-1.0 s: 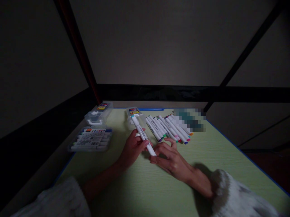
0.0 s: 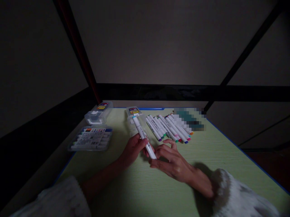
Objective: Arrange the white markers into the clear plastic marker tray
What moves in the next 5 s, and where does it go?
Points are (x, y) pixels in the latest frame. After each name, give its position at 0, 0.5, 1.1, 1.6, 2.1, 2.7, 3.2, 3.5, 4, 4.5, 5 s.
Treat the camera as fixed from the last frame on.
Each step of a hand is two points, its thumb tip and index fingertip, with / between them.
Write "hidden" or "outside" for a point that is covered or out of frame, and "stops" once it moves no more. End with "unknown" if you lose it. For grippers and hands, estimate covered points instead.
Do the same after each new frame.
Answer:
white marker with light blue ends: (145, 139) (145, 139) (145, 140) (148, 140) (153, 144) (157, 154) (155, 160) (153, 164) (154, 165) (154, 165) (153, 169)
left hand: (150, 139)/(148, 143) (150, 140)/(148, 144) (149, 140)/(151, 143) (150, 142)/(153, 146) (155, 152)/(158, 149) (160, 160)/(160, 162) (161, 165)/(156, 162) (164, 180)/(161, 167) (163, 168)/(161, 171) stops
right hand: (152, 164)/(150, 164) (151, 168)/(147, 164) (155, 166)/(151, 160) (158, 156)/(161, 162) (162, 144)/(165, 154) (168, 139)/(170, 151) (165, 140)/(168, 153) (162, 142)/(168, 159) (161, 144)/(170, 161) (160, 146)/(170, 162) (159, 144)/(165, 163)

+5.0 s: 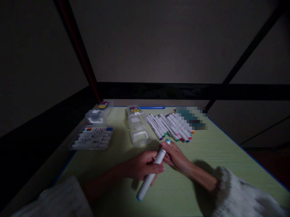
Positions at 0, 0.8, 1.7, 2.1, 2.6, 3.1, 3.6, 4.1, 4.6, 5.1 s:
white marker with light blue ends: (155, 168) (152, 153) (147, 147) (148, 147) (149, 145) (149, 145) (149, 144) (149, 136) (151, 135) (151, 133)
left hand: (167, 168)/(162, 169) (155, 143)/(152, 147) (151, 137)/(147, 142) (151, 138)/(148, 142) (150, 135)/(148, 142) (150, 136)/(150, 140) (149, 134)/(150, 135) (152, 139)/(154, 137) (153, 141)/(157, 133) (146, 144)/(150, 141)
right hand: (161, 143)/(167, 162) (158, 147)/(161, 168) (155, 161)/(156, 171) (156, 162)/(150, 167) (153, 160)/(161, 172) (155, 166)/(158, 155) (155, 168)/(147, 155) (155, 154)/(149, 146) (155, 151)/(149, 143) (157, 147)/(152, 140)

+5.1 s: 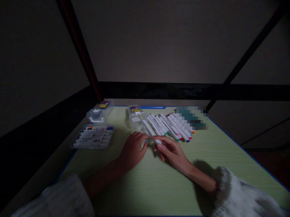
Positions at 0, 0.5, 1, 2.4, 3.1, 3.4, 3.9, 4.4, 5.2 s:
white marker with light blue ends: (151, 132) (152, 132) (151, 133) (150, 133) (150, 133) (150, 133) (149, 132) (148, 131) (146, 127)
left hand: (146, 144)/(151, 140) (147, 146)/(150, 143) (148, 148)/(151, 147) (152, 153)/(162, 147) (151, 150)/(160, 145) (151, 150)/(159, 144) (150, 149)/(157, 140) (148, 148)/(155, 138) (149, 147)/(154, 137)
right hand: (157, 146)/(152, 139) (157, 147)/(152, 140) (157, 147)/(151, 140) (162, 141)/(149, 137) (158, 143)/(151, 137) stops

